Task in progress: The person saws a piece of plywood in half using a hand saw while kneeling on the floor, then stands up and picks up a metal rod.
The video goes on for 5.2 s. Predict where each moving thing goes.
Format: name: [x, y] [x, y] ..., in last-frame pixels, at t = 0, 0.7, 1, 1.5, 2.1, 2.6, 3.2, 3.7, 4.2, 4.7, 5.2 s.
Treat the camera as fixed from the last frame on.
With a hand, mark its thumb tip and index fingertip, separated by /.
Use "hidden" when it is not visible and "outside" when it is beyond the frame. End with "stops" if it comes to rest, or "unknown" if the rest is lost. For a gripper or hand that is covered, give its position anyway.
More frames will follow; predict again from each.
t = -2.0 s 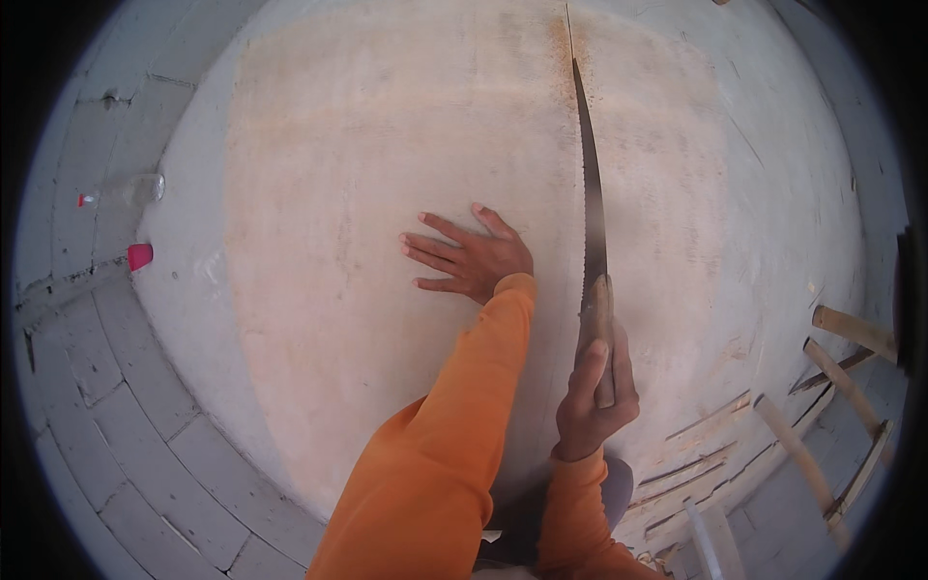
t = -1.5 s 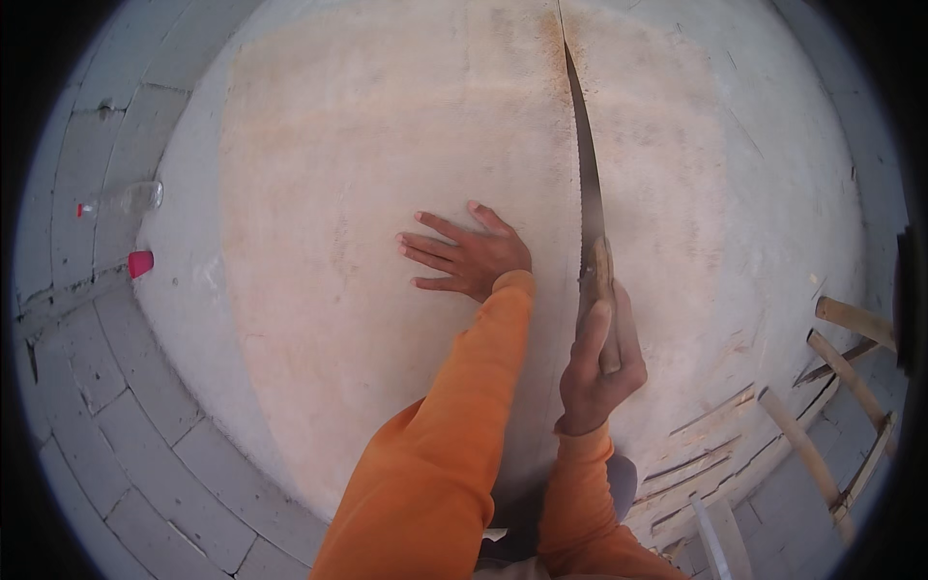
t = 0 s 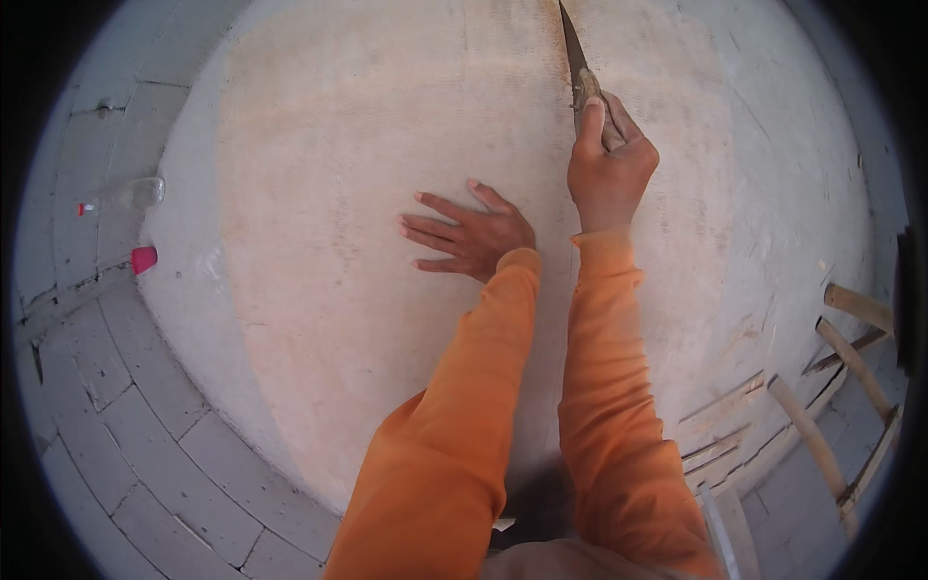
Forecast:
hand saw with wooden handle: [581, 75] [568, 233] [584, 103] [567, 115] [569, 230] [571, 221] [579, 105] [580, 95] [558, 86] [571, 182] [568, 142]
right hand: [591, 133]/[596, 123] [579, 300]/[596, 275] [592, 159]/[600, 144] [584, 187]/[594, 168] [578, 294]/[593, 268] [580, 302]/[594, 278] [587, 184]/[600, 164] [595, 146]/[598, 132] [567, 126]/[576, 117] [582, 254]/[593, 231] [584, 211]/[591, 192]

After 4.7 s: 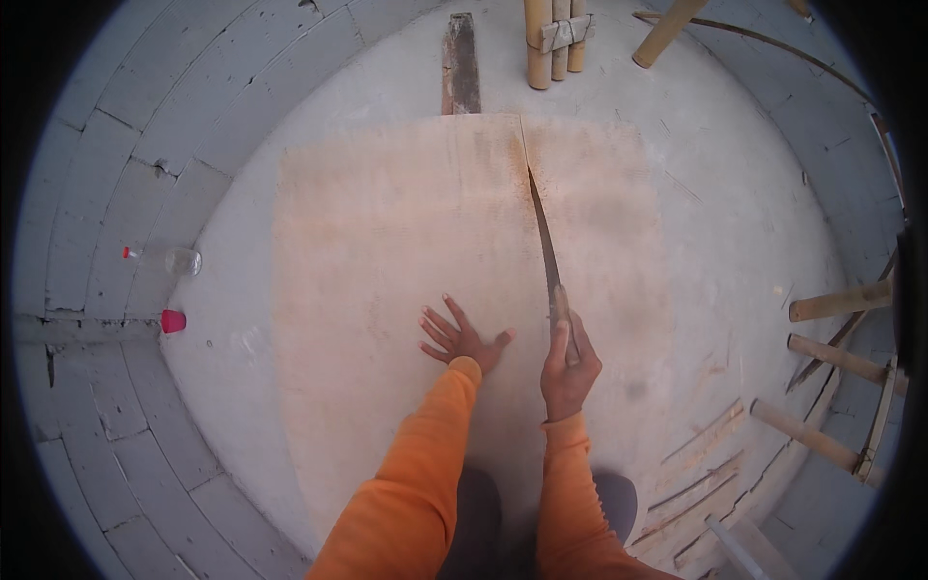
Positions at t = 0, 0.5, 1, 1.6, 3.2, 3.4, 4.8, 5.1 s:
hand saw with wooden handle: [551, 268] [547, 241] [554, 225] [547, 255] [542, 258] [549, 216] [548, 240] [548, 245]
right hand: [562, 317]/[570, 301] [561, 287]/[566, 274] [560, 277]/[565, 266] [560, 313]/[568, 300] [550, 303]/[559, 290] [557, 262]/[564, 252] [562, 287]/[567, 276] [559, 304]/[564, 291]

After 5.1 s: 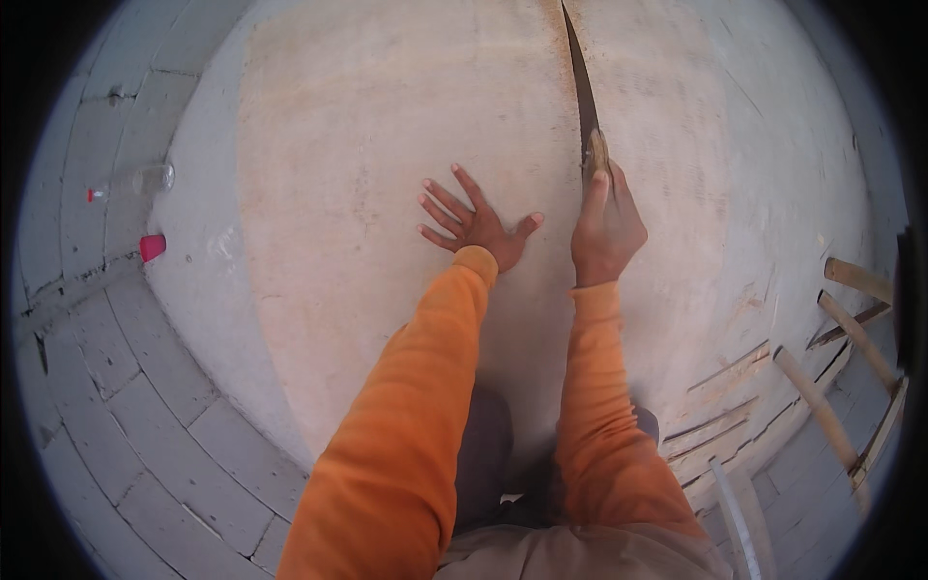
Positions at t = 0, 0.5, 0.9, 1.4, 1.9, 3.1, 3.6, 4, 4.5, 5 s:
hand saw with wooden handle: [589, 116] [590, 98] [582, 150] [592, 118] [598, 106] [588, 233] [590, 192] [586, 236] [586, 168] [593, 108]
right hand: [599, 193]/[605, 177] [603, 157]/[609, 145] [598, 222]/[607, 205] [601, 186]/[607, 170] [609, 166]/[615, 154] [600, 290]/[612, 268] [604, 259]/[614, 240] [601, 302]/[612, 279] [599, 245]/[607, 226] [600, 174]/[607, 160]

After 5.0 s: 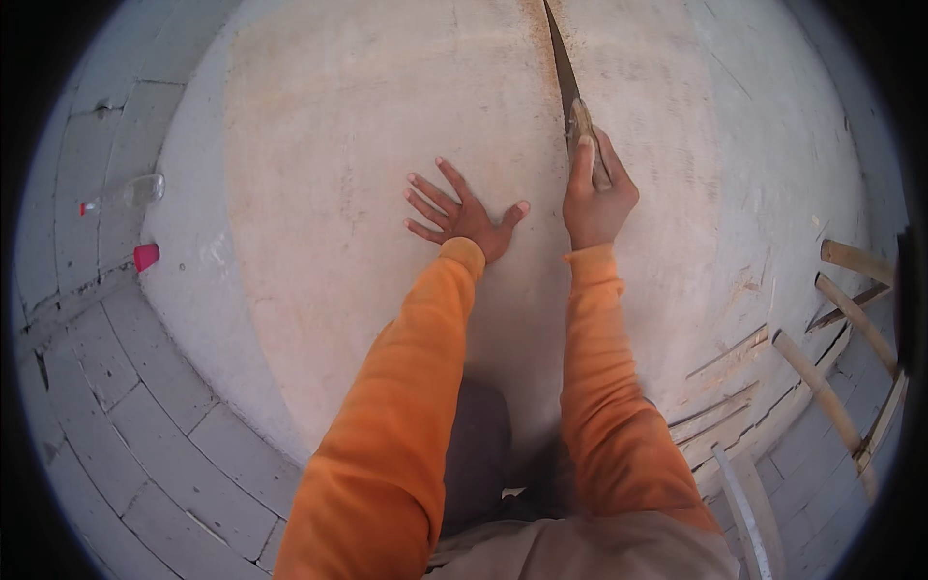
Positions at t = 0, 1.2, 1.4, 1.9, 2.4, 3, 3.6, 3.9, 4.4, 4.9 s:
hand saw with wooden handle: [571, 94] [566, 212] [571, 89] [573, 86] [568, 102] [566, 212] [561, 81] [568, 217] [569, 215] [567, 179]
right hand: [581, 160]/[589, 146] [580, 278]/[592, 256] [584, 145]/[593, 131] [582, 143]/[589, 132] [583, 155]/[590, 143] [574, 276]/[586, 255] [568, 121]/[578, 112] [570, 291]/[586, 270] [576, 280]/[590, 259] [574, 256]/[590, 237]

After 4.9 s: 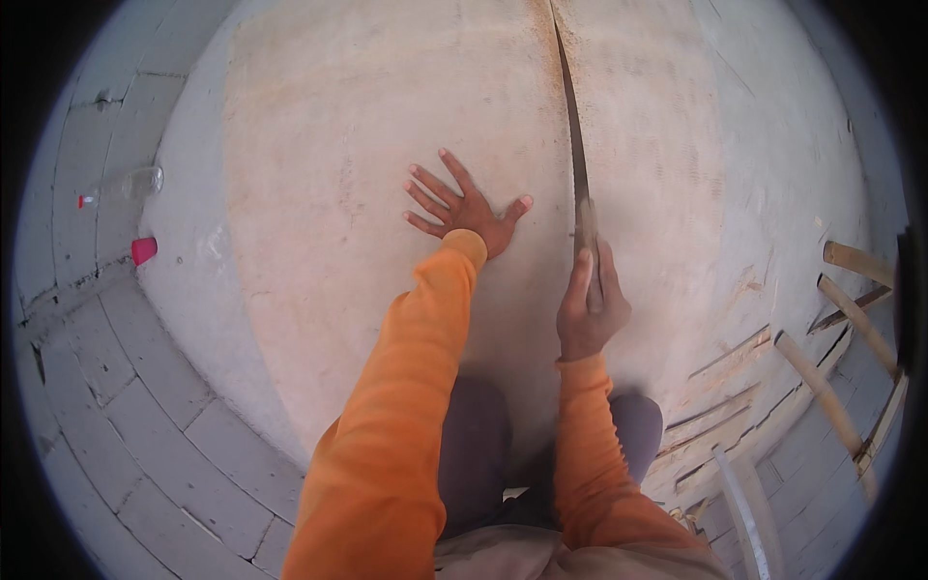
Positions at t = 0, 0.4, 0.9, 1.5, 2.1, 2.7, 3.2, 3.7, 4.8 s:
hand saw with wooden handle: [580, 171] [580, 223] [581, 191] [588, 85] [574, 139] [582, 231] [583, 218] [567, 104] [585, 181]
right hand: [586, 250]/[602, 231] [582, 295]/[597, 275] [589, 258]/[602, 238] [595, 149]/[606, 135] [591, 214]/[603, 195] [585, 299]/[601, 277] [586, 286]/[602, 266] [556, 164]/[578, 139] [575, 268]/[599, 234]

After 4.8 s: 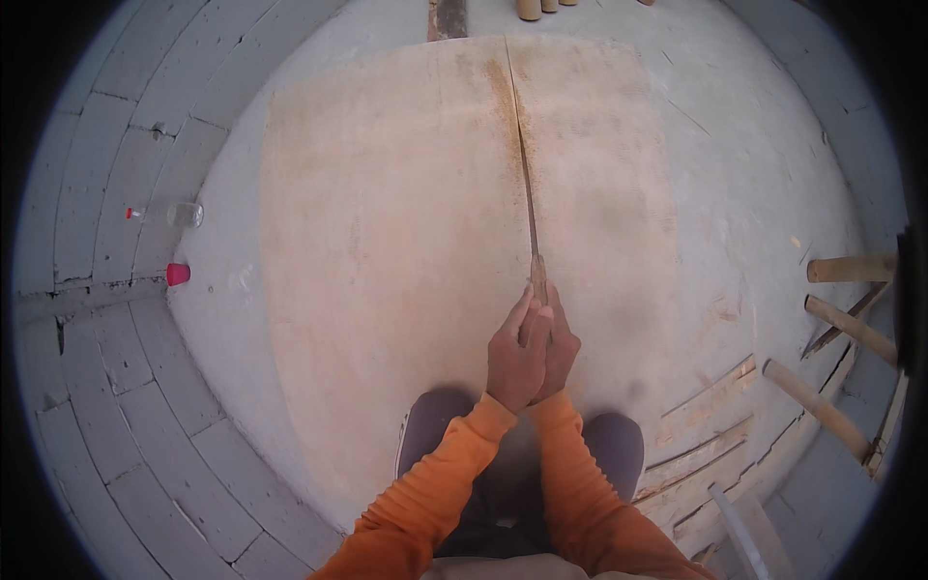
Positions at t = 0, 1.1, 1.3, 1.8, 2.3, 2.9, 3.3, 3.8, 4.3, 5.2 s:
hand saw with wooden handle: [532, 232] [545, 282] [523, 205] [530, 194] [520, 209] [513, 188] [516, 206] [515, 209] [523, 246] [515, 216]
left hand: [544, 316]/[530, 296] [543, 363]/[534, 338] [526, 257]/[518, 244] [531, 233]/[518, 222] [539, 254]/[511, 230] [516, 225]/[499, 212] [509, 258]/[495, 242] [511, 265]/[498, 249] [520, 314]/[506, 297] [512, 300]/[498, 285]
right hand: [527, 303]/[549, 275] [531, 363]/[556, 332] [516, 273]/[537, 240] [519, 248]/[541, 218] [577, 300]/[598, 264] [579, 313]/[609, 292] [579, 310]/[606, 291] [581, 309]/[606, 290] [586, 310]/[611, 291] [622, 311]/[639, 281]

